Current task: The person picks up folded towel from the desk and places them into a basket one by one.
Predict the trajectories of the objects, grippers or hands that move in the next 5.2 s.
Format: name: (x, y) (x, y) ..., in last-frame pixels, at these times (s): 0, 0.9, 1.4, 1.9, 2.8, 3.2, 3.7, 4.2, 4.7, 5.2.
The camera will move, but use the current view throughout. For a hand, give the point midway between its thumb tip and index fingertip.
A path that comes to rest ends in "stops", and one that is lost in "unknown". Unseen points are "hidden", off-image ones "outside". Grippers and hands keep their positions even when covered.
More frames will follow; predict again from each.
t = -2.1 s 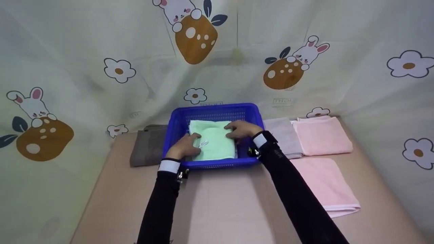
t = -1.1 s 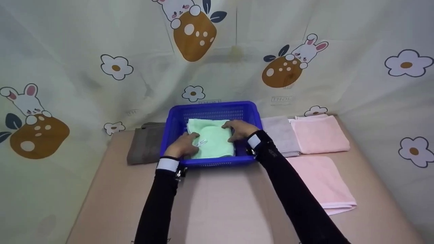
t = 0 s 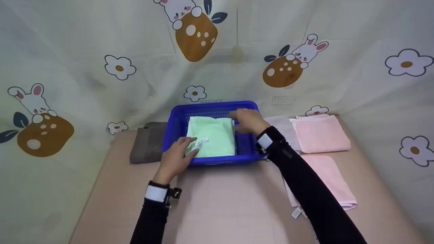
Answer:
pink folded towel with white trim: (325, 179) (325, 179) (325, 179) (325, 179) (302, 183) (273, 189) (255, 193) (250, 194) stops
left hand: (195, 146) (198, 157) (198, 156) (198, 156) (199, 157) (199, 156) (199, 156) (199, 156) (199, 154) (215, 186)
right hand: (227, 124) (248, 157) (253, 157) (310, 139) (313, 174) (284, 175) (267, 179) (263, 179) stops

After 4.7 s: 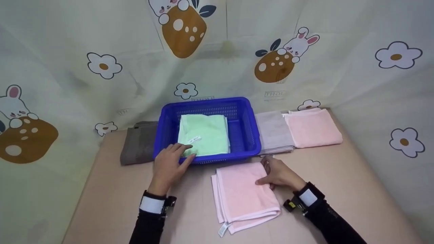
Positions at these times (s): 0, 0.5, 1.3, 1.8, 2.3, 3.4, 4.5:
pink folded towel with white trim: (245, 194) (246, 194) (247, 193) (247, 194) (247, 194) (246, 196) (220, 152)
left hand: (192, 153) (209, 185) (222, 192) (223, 190) (221, 191) (222, 189) (194, 146)
right hand: (256, 176) (256, 175) (255, 176) (255, 176) (255, 176) (257, 175) (240, 137)

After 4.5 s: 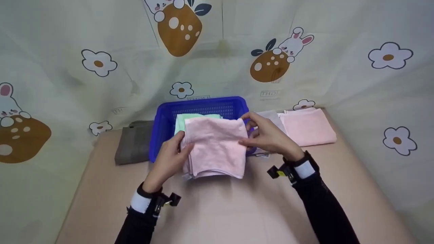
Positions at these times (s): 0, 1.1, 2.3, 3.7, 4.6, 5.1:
pink folded towel with white trim: (215, 147) (196, 128) (199, 132) stops
left hand: (190, 144) (175, 128) (178, 136) stops
right hand: (236, 135) (213, 112) (214, 124) stops

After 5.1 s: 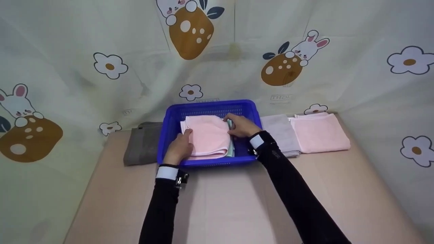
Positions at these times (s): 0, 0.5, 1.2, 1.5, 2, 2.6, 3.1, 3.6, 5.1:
light gray folded towel: (280, 133) (280, 133) (280, 133) (280, 133) (280, 133) (280, 133) (280, 133) (279, 136) (280, 152)
left hand: (188, 139) (188, 138) (183, 137) (173, 146) (171, 148) (171, 149) (170, 148) (172, 150) (172, 151)
right hand: (223, 129) (223, 129) (224, 123) (227, 119) (235, 134) (233, 141) (264, 125) (290, 141) (292, 158)

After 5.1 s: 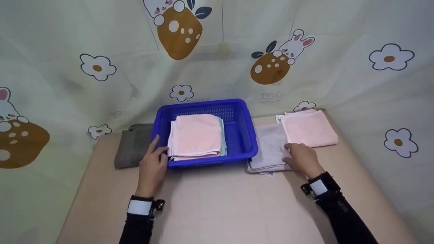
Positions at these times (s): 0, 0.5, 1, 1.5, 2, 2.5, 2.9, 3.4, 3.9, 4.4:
light gray folded towel: (270, 148) (273, 166) (273, 174) (275, 183) (277, 187) (278, 189) (278, 188) (260, 196) (235, 202) (234, 203)
right hand: (283, 155) (290, 173) (293, 182) (296, 191) (296, 194) (295, 194) (295, 181) (278, 190) (251, 193) (248, 194)

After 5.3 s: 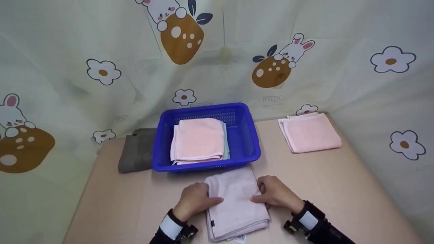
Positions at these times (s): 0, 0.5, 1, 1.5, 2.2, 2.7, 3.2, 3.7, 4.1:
light gray folded towel: (237, 203) (236, 202) (237, 203) (237, 197) (224, 161) (204, 134) (195, 126) (195, 130) (197, 135)
left hand: (212, 202) (212, 200) (213, 199) (213, 193) (199, 156) (179, 128) (172, 122) (171, 126) (174, 129)
right hand: (252, 198) (252, 198) (254, 197) (258, 194) (246, 163) (226, 136) (215, 127) (214, 131) (215, 136)

